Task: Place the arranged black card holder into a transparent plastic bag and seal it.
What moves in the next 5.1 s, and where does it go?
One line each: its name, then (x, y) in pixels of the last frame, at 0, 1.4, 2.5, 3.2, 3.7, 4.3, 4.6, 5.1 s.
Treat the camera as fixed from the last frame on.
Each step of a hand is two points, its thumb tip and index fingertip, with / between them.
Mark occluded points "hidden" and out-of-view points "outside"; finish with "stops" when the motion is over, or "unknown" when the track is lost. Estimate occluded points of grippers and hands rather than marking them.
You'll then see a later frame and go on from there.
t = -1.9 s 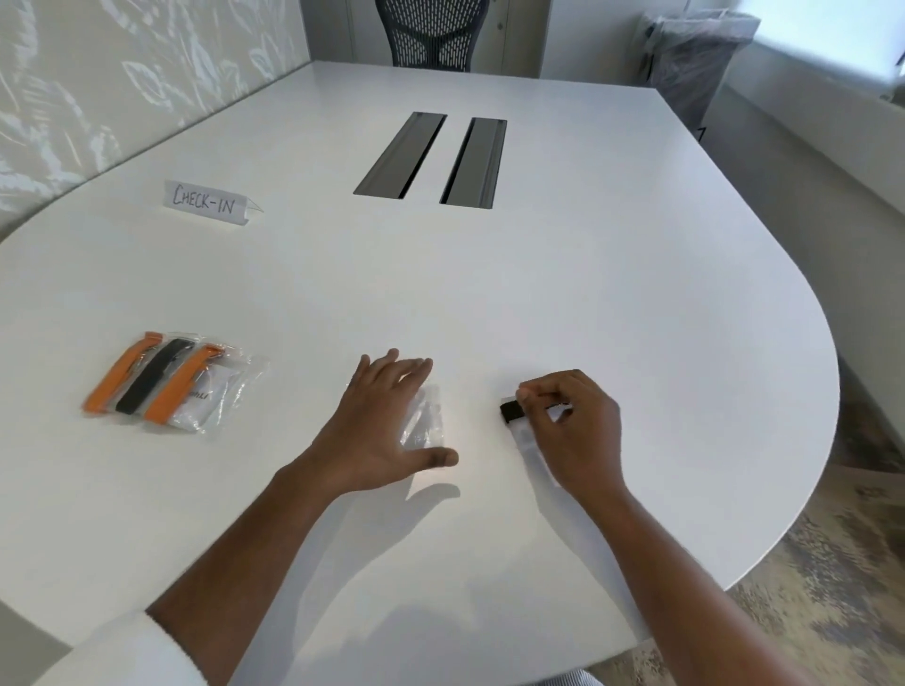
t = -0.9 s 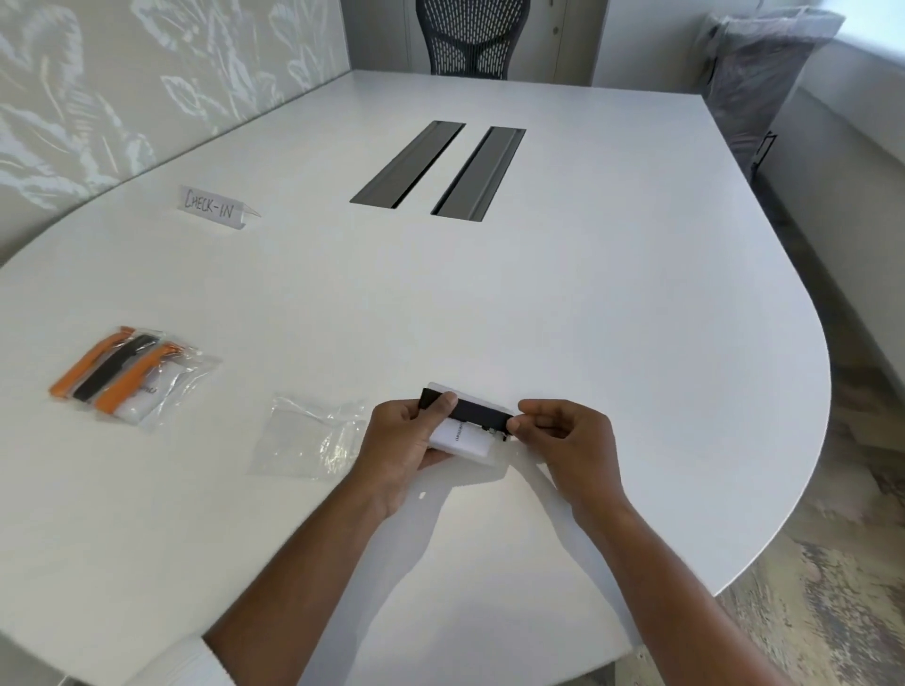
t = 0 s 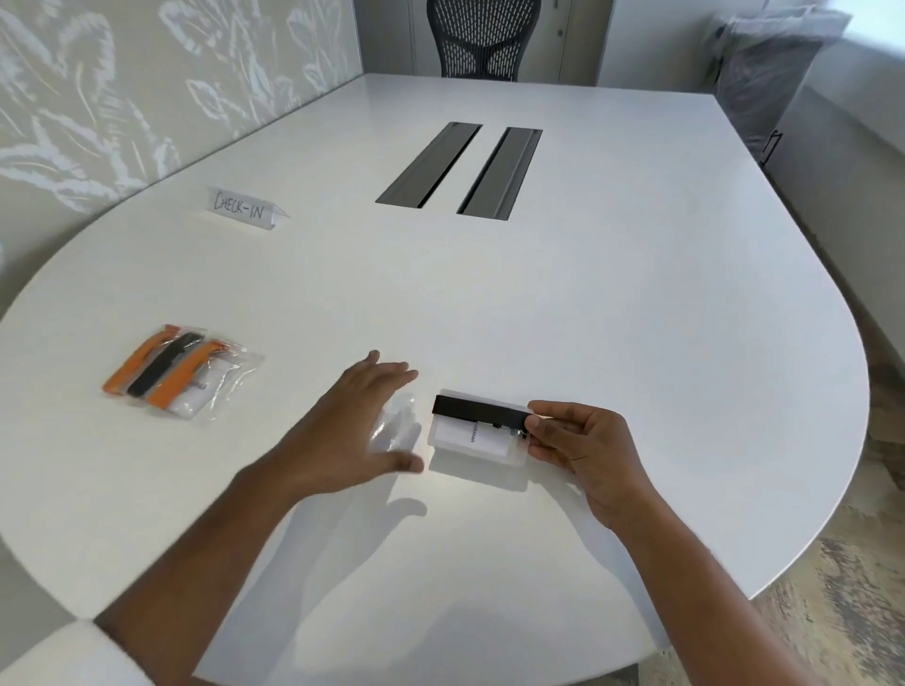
card holder with black lanyard: (479, 427) (378, 429) (393, 398) (426, 421) (429, 412) (424, 431) (404, 453) (402, 433)
transparent plastic bag: (394, 424) (370, 425) (409, 395) (435, 431) (441, 431) (438, 446) (426, 464) (431, 446)
left hand: (426, 459)/(414, 370) (347, 463)/(390, 386) (384, 356)/(377, 334) (420, 410)/(435, 398) (427, 409)/(444, 402) (419, 394)/(428, 392) (457, 415)/(457, 423) (423, 383)/(427, 395)
right hand: (529, 423)/(530, 412) (437, 421)/(451, 410) (454, 401)/(488, 377) (483, 411)/(508, 385) (485, 411)/(509, 375) (474, 421)/(470, 416) (464, 431)/(463, 425) (477, 396)/(474, 415)

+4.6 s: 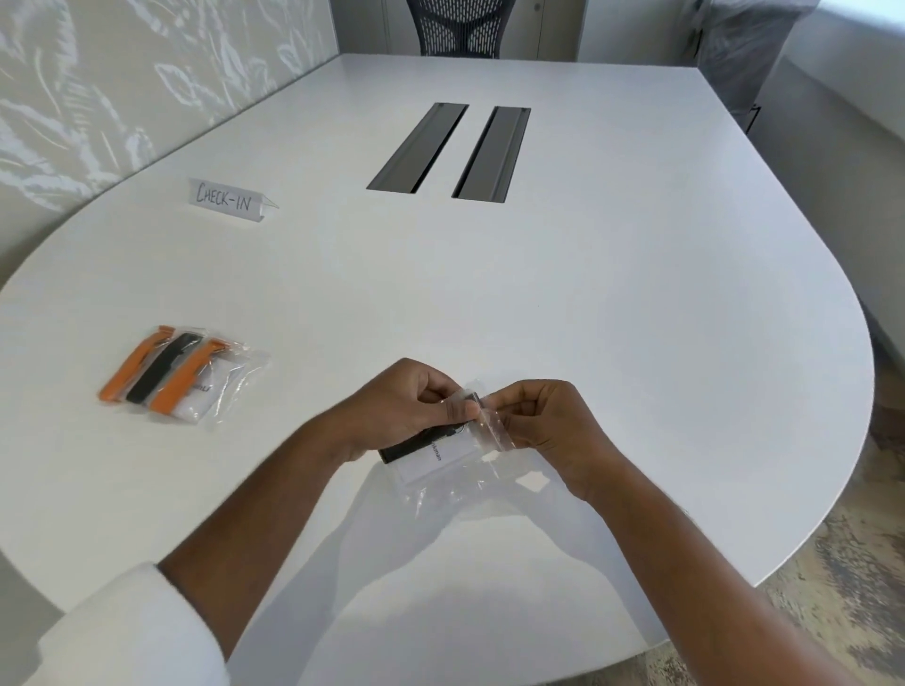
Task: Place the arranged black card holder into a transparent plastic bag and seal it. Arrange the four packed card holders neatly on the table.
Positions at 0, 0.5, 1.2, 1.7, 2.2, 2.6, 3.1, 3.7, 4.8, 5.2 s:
card holder with black lanyard: (433, 447) (429, 431) (437, 428) (422, 444) (363, 460) (360, 469) (372, 445) (267, 401) (221, 381) (216, 369)
transparent plastic bag: (445, 455) (446, 434) (451, 423) (435, 437) (378, 455) (375, 463) (386, 437) (282, 402) (230, 381) (225, 369)
left hand: (481, 405)/(479, 412) (440, 374)/(445, 386) (439, 367)/(448, 376) (424, 376)/(435, 384) (385, 400)/(380, 399) (381, 403)/(378, 406) (378, 385)/(379, 388) (152, 357)/(152, 355) (162, 356)/(138, 328) (134, 355)/(164, 327)
right hand: (486, 421)/(484, 415) (497, 384)/(494, 403) (489, 375)/(486, 388) (470, 383)/(466, 393) (424, 403)/(421, 415) (420, 411)/(417, 424) (398, 424)/(407, 405) (296, 398)/(290, 394) (211, 375)/(250, 357) (199, 371)/(239, 345)

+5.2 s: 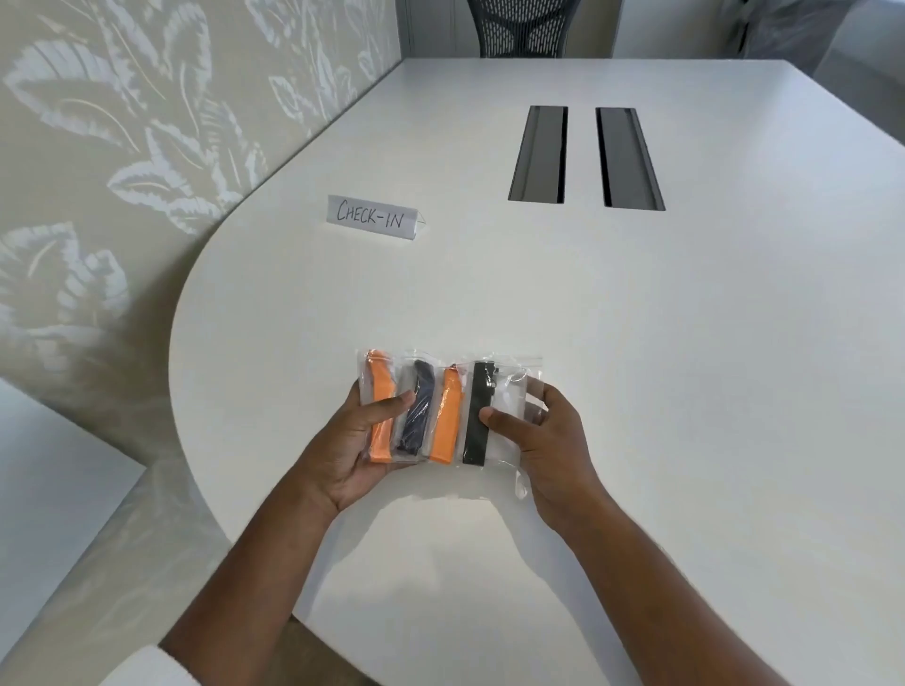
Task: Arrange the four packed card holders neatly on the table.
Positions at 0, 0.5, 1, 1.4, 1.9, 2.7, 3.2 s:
card holder with black lanyard: (489, 413) (419, 352) (342, 301) (360, 267) (362, 252) (364, 253) (371, 254)
transparent plastic bag: (501, 413) (426, 352) (347, 302) (367, 266) (368, 252) (370, 251) (377, 252)
bunch of three bagged card holders with orange and black lanyards: (414, 409) (355, 349) (305, 303) (329, 263) (334, 258) (326, 254) (328, 249)
left hand: (417, 402)/(420, 367) (340, 359)/(357, 325) (287, 295)/(303, 292) (306, 254)/(317, 254) (310, 245)/(303, 238) (296, 271)/(313, 244) (294, 265)/(313, 235)
right hand: (481, 417)/(504, 385) (408, 351)/(425, 321) (325, 300)/(335, 292) (346, 270)/(354, 260) (348, 245)/(372, 253) (348, 278)/(358, 253) (355, 278)/(364, 255)

